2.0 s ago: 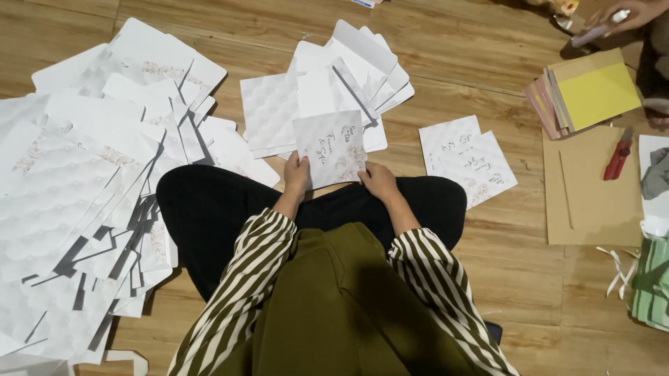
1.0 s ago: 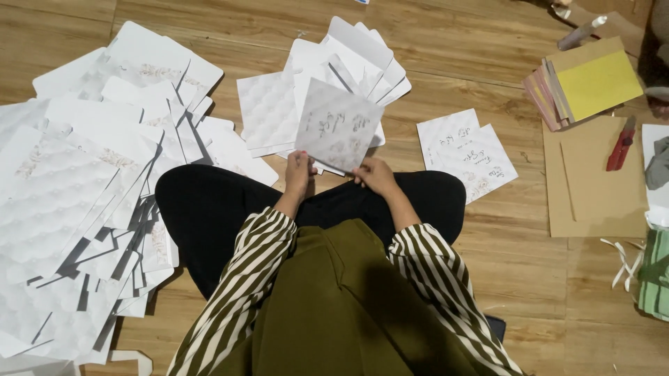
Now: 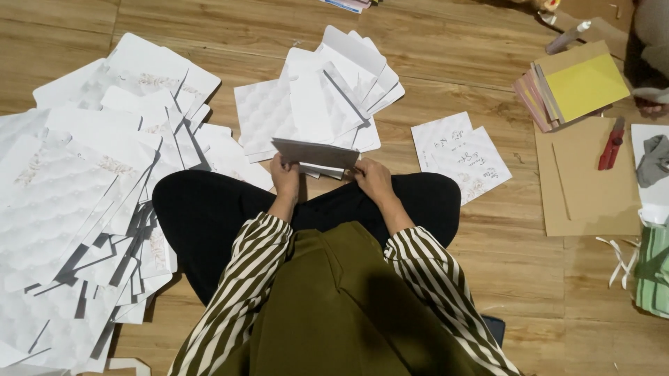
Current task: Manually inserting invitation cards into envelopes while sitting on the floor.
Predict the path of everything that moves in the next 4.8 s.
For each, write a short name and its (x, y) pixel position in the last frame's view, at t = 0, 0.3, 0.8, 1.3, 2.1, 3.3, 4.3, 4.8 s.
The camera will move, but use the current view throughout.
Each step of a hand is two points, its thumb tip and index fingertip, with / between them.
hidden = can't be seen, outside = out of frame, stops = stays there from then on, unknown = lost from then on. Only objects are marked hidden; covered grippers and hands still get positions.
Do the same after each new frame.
white floral invitation card: (316, 154) (331, 159) (330, 163) (340, 127) (331, 131) (336, 146) (337, 159) (341, 161)
white embossed envelope: (276, 115) (276, 115) (276, 115) (276, 115) (283, 124) (294, 143) (298, 145) (313, 152)
left hand: (297, 164)/(284, 151) (304, 163)/(297, 154) (306, 172)/(291, 152) (312, 165)/(307, 150) (253, 125)/(232, 118) (262, 147)/(260, 146) (270, 148)/(266, 148) (273, 147)/(268, 151)
right hand: (354, 172)/(354, 170) (351, 172)/(353, 169) (352, 175)/(346, 162) (360, 160)/(366, 171) (358, 158)/(357, 151) (363, 163)/(366, 160) (360, 168)/(363, 163) (360, 172)/(359, 165)

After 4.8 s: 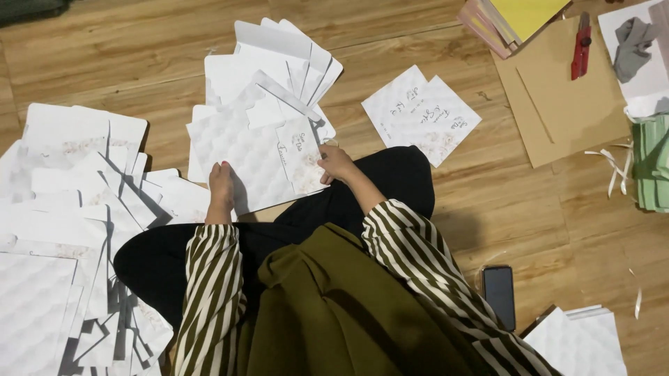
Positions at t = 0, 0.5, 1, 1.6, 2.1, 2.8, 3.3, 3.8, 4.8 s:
white embossed envelope: (256, 164) (263, 166) (270, 166) (282, 152) (278, 153) outside hidden hidden (21, 305)
white floral invitation card: (436, 119) (436, 119) (436, 119) (436, 119) (436, 119) (436, 119) (436, 119) (417, 101) (247, 161)
left hand: (222, 161)/(221, 164) (231, 160)/(225, 161) (242, 163)/(235, 163) (246, 157)/(245, 149) (254, 156)/(240, 154) (17, 290)/(9, 315) (104, 183)/(48, 223) (211, 166)/(182, 147) (242, 171)/(237, 153)
right hand: (319, 160)/(317, 153) (313, 162)/(313, 160) (314, 162)/(314, 161) (320, 153)/(319, 153) (315, 156)/(316, 155) (305, 166)/(311, 169) (308, 161)/(314, 163) (428, 97)/(448, 69) (282, 125)/(277, 117)

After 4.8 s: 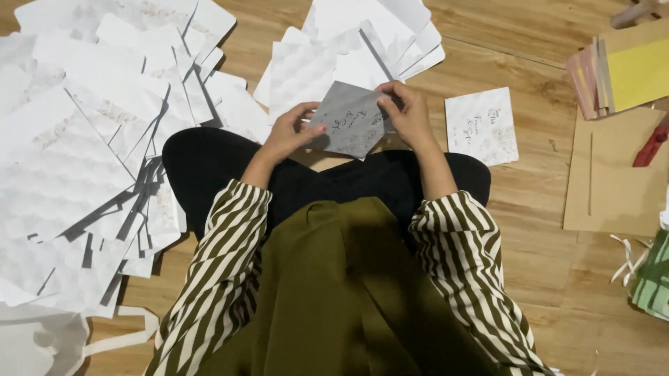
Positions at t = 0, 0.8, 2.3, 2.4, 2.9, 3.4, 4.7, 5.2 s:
white floral invitation card: (350, 120) (438, 45) (360, 113) (363, 112) (392, 93) (395, 91) (392, 97) hidden
white embossed envelope: (305, 75) (318, 92) (292, 100) (295, 95) (313, 81) (311, 85) (348, 103) (270, 103)
left hand: (320, 126)/(319, 107) (336, 118)/(343, 112) (311, 114)/(312, 117) (316, 114)/(317, 119) (334, 105)/(330, 111) (328, 110)/(325, 108) (371, 123)/(363, 124) unknown
right hand: (379, 99)/(379, 89) (452, 83)/(458, 80) (385, 131)/(385, 132) (387, 131)/(386, 132) (414, 113)/(416, 112) (424, 113)/(425, 110) (390, 125)/(392, 118) (416, 118)/(414, 114)

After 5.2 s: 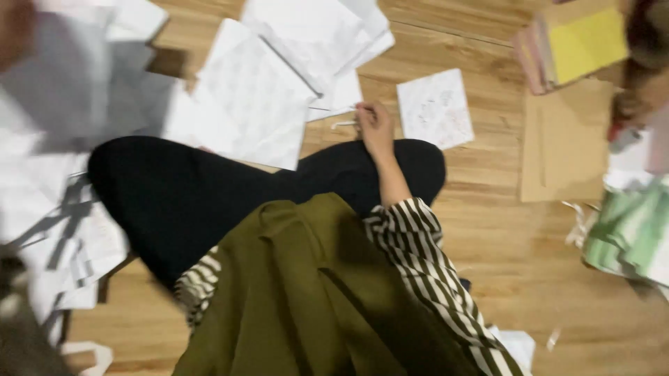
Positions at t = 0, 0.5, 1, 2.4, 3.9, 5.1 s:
white embossed envelope: (229, 96) (129, 98) outside stops
white floral invitation card: (435, 109) (435, 109) (435, 109) (463, 67) (287, 96) (309, 91)
white embossed envelope: (254, 102) (254, 102) (254, 102) (237, 89) (211, 88) (252, 77)
right hand: (363, 113)/(361, 108) (430, 138)/(472, 129) (425, 137)/(459, 125) (465, 124)/(481, 117) (338, 119)/(346, 127) (331, 110)/(333, 105)

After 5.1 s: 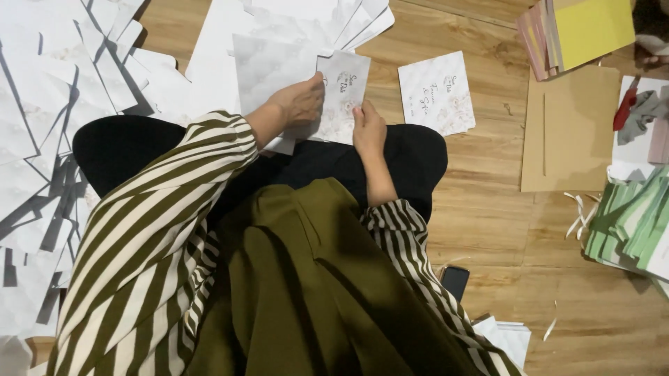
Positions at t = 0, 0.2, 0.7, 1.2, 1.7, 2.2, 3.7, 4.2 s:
white embossed envelope: (278, 81) (291, 94) (310, 100) (324, 96) (327, 93) (323, 103) outside outside
white embossed envelope: hidden hidden hidden hidden hidden hidden (265, 102) (290, 104)
left hand: (305, 108)/(304, 102) (315, 118)/(314, 112) (330, 118)/(333, 113) (327, 104)/(330, 74) (267, 107)/(277, 106) (270, 114)/(267, 110) (164, 73)/(81, 58) (276, 146)/(270, 119)
right hand: (353, 111)/(355, 105) (341, 120)/(344, 127) (351, 115)/(350, 111) (357, 111)/(354, 109) (356, 112)/(356, 111) (352, 115)/(351, 114) (319, 141)/(319, 136) (299, 116)/(313, 87)

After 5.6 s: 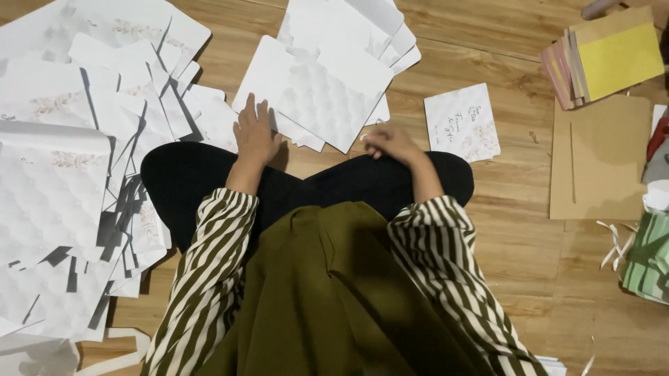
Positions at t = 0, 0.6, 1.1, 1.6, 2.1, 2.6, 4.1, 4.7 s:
white embossed envelope: (332, 96) (332, 96) (336, 109) (350, 107) stops
left hand: (277, 137)/(263, 104) (315, 132)/(330, 104) (329, 132)/(345, 99) (369, 142)/(366, 72) (365, 155)/(373, 88) (362, 156)/(371, 90) (341, 165)/(351, 101) (302, 157)/(321, 137)
right hand: (365, 140)/(367, 142) (453, 143)/(490, 132) (453, 150)/(491, 132) (381, 135)/(434, 94) (387, 141)/(440, 96) (389, 144)/(443, 100) (404, 162)/(382, 136) (451, 146)/(483, 126)

